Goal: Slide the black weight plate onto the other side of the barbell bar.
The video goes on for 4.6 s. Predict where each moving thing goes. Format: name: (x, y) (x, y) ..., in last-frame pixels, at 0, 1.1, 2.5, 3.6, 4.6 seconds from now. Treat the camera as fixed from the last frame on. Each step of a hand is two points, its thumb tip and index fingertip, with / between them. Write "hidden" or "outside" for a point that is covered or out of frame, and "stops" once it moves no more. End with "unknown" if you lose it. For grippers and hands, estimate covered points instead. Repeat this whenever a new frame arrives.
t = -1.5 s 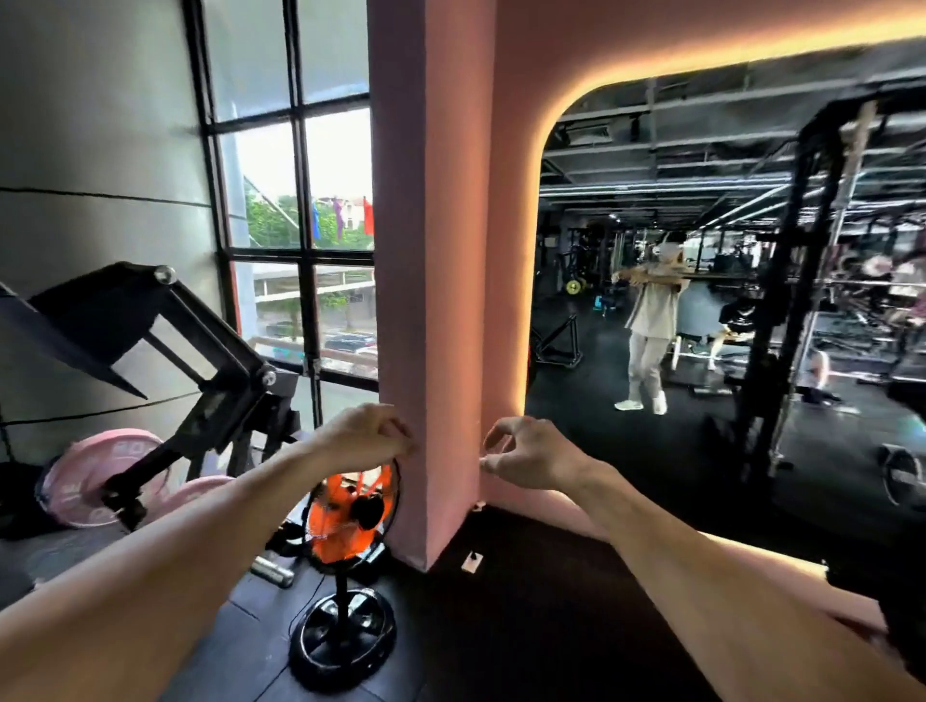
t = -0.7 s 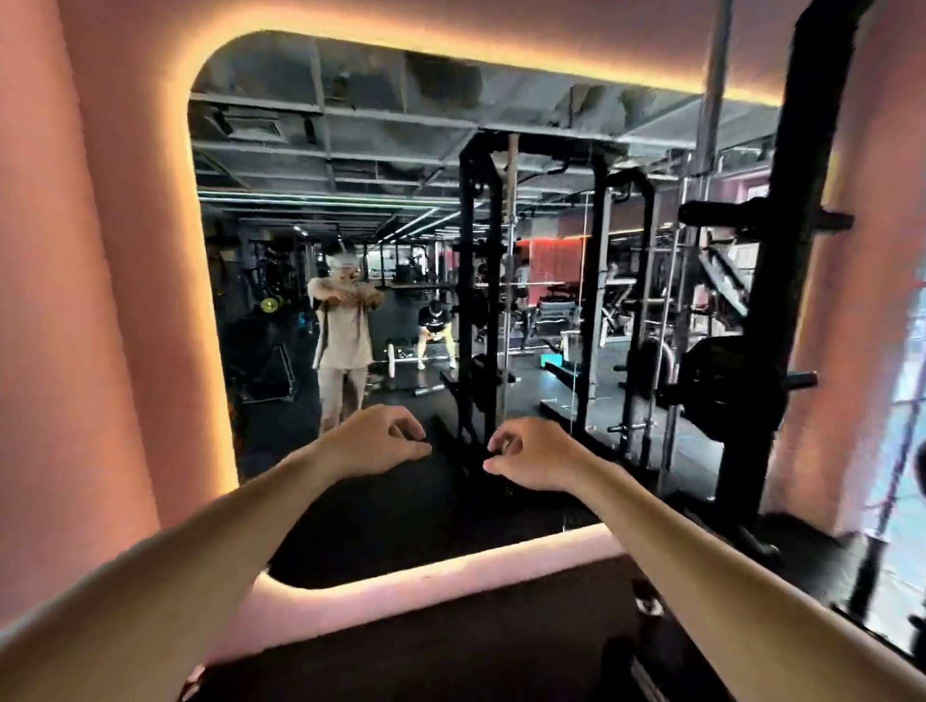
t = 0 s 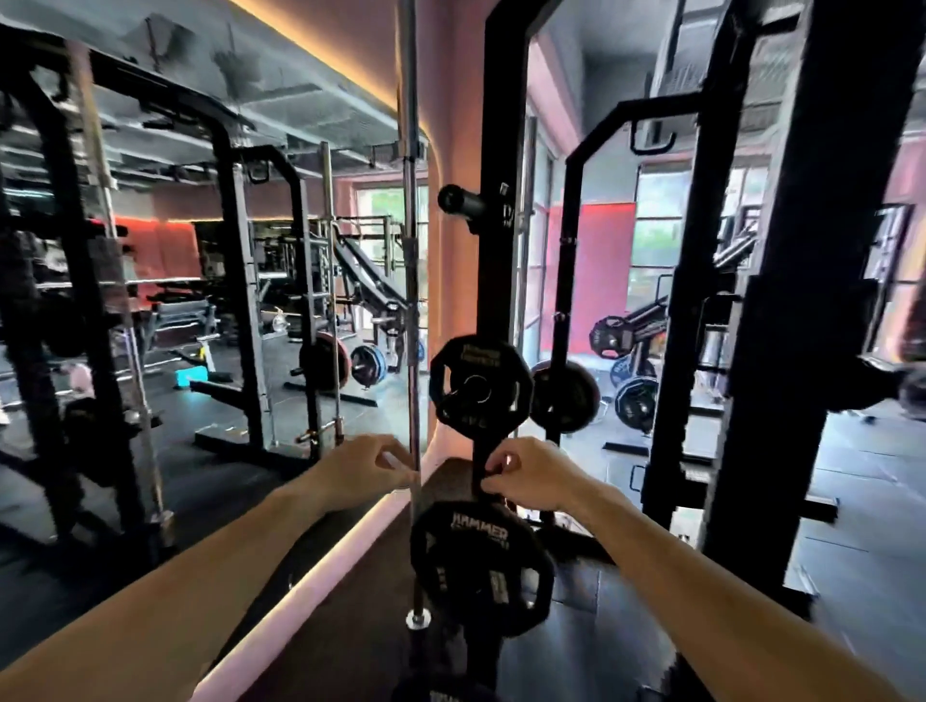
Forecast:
black 5 kg weight plate: (480, 386) (477, 385) (455, 452) outside outside
left hand: (413, 477)/(411, 470) (460, 359)/(451, 369) (423, 396)/(401, 424) outside outside
right hand: (483, 483)/(488, 477) (493, 366)/(508, 369) (476, 420)/(495, 446) outside outside

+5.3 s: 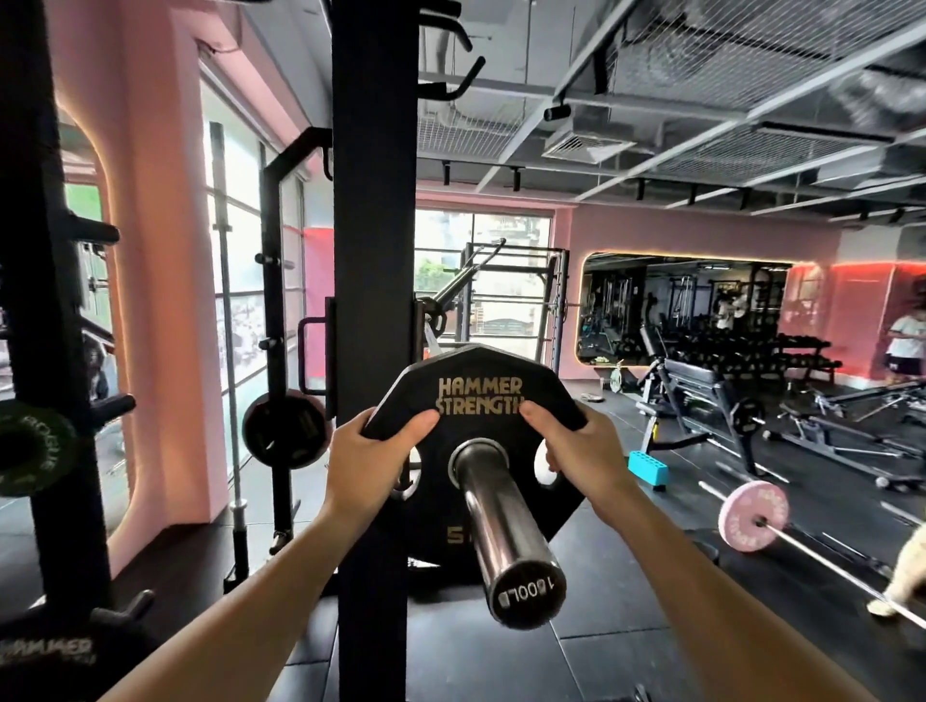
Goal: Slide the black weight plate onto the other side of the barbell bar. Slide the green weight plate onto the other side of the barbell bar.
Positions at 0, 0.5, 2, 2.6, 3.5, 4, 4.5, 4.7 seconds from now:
black 5 kg weight plate: (476, 460) (459, 410) (454, 380) stops
green weight plate: (26, 449) (26, 449) (26, 449) (26, 449) (22, 447) outside outside outside
left hand: (431, 414)/(417, 436) (424, 378)/(417, 384) (62, 523)/(47, 516) outside outside outside outside outside
right hand: (524, 404)/(535, 426) (491, 369)/(502, 388) (147, 530)/(167, 519) outside (40, 437)/(66, 418) outside outside outside

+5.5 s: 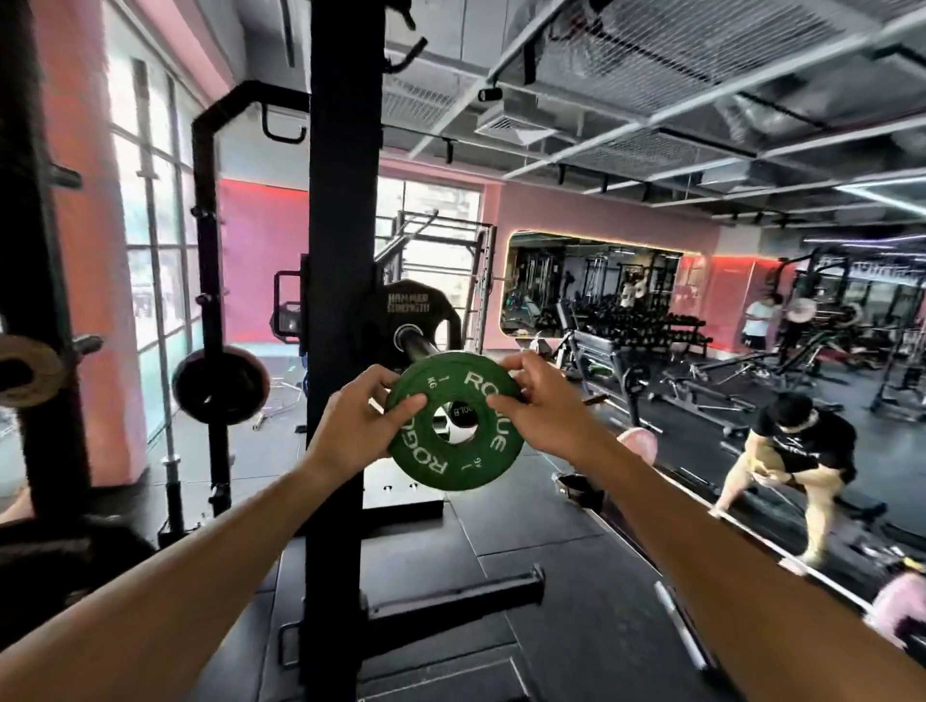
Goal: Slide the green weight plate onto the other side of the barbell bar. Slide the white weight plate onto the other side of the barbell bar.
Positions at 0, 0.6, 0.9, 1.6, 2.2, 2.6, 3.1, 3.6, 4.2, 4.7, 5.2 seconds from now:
green weight plate: (456, 420) (463, 403) (448, 386) (418, 348) (412, 339) stops
white weight plate: (22, 371) (22, 371) (22, 371) (22, 371) (22, 371) (22, 371) (22, 371) (22, 371) (22, 371) (19, 370) outside
left hand: (420, 398)/(406, 395) (437, 383)/(422, 379) (427, 365)/(414, 360) (401, 332)/(380, 323) (393, 334)/(385, 328) (351, 338)/(341, 336) (160, 398)/(146, 399) outside outside outside outside
right hand: (489, 398)/(493, 374) (496, 385)/(504, 365) (478, 371)/(486, 354) (438, 336)/(445, 325) (434, 326)/(444, 324) (404, 315)/(413, 321) (247, 406)/(263, 409) outside outside (39, 357)/(54, 353) outside

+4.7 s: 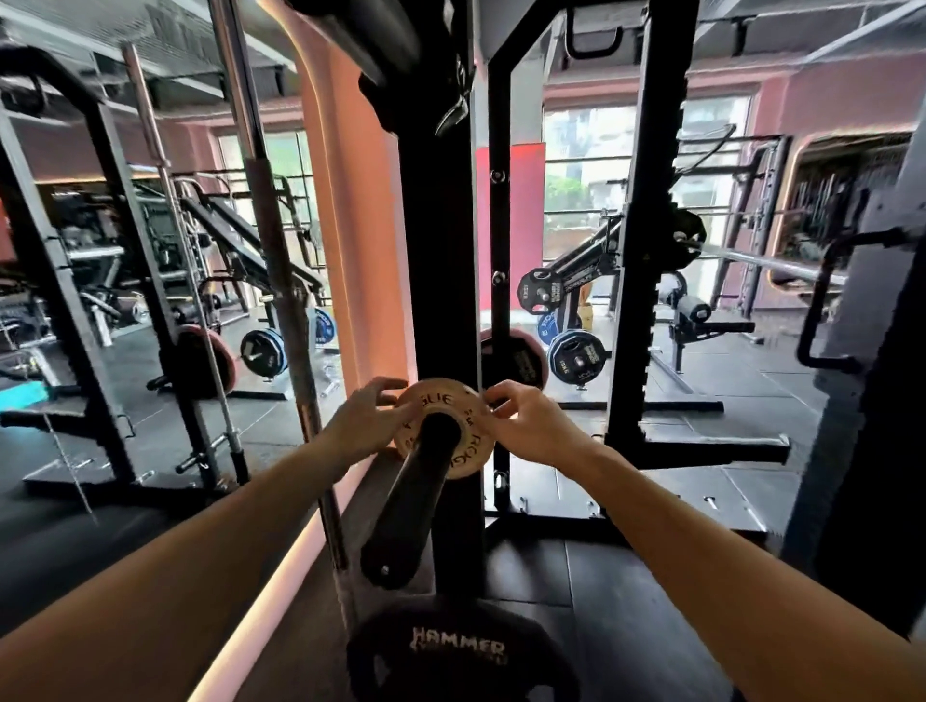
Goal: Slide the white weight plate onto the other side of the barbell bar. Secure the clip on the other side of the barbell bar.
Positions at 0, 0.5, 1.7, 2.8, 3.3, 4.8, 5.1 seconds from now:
white weight plate: (441, 428) (403, 523) hidden hidden outside outside outside
left hand: (420, 400)/(409, 384) (370, 481)/(363, 491) unknown
right hand: (471, 415)/(479, 404) (441, 501)/(442, 490) unknown

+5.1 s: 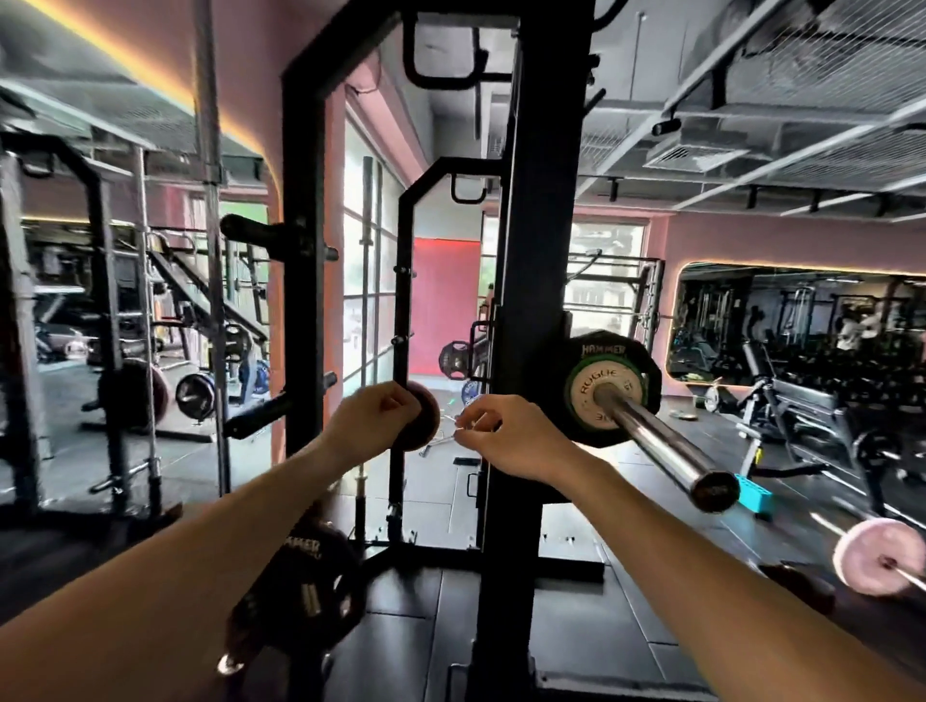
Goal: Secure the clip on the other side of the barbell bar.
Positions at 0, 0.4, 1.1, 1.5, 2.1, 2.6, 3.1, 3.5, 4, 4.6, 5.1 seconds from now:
black barbell clip: (289, 242) (289, 242) (289, 242) (288, 246) (250, 236) (216, 290) (414, 379) (628, 419) (736, 494) (691, 467) (637, 411)
left hand: (405, 406)/(403, 416) (232, 378)/(236, 379) (238, 316)/(244, 307) (258, 245)/(268, 240) (223, 227)/(235, 216) (196, 281)/(199, 264) (384, 377)/(392, 347) (597, 414)/(601, 379) (706, 492)/(716, 450) (651, 453)/(656, 430) (610, 411)/(615, 394)
right hand: (446, 431)/(445, 428) (280, 391)/(280, 389) (283, 323)/(286, 313) (300, 258)/(303, 239) (258, 242)/(266, 222) (244, 310)/(251, 277) (428, 373)/(436, 359) (655, 404)/(657, 386) (767, 478)/(760, 461) (742, 436)/(711, 436) (674, 391)/(653, 404)

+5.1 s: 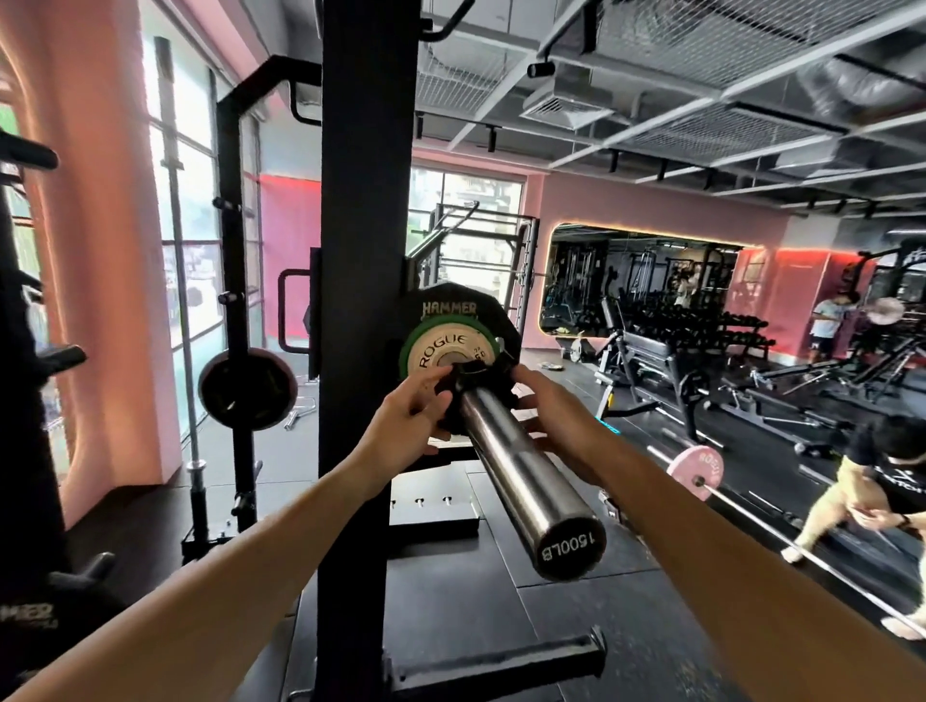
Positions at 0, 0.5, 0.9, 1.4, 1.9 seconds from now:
black barbell clip: (477, 394) (465, 366) stops
left hand: (443, 395)/(452, 370) (431, 375)/(436, 355) (428, 379)/(434, 356) stops
right hand: (523, 365)/(498, 382) (488, 337)/(477, 356) (488, 331)/(481, 358) (496, 338)/(487, 355) (490, 363)/(478, 375)

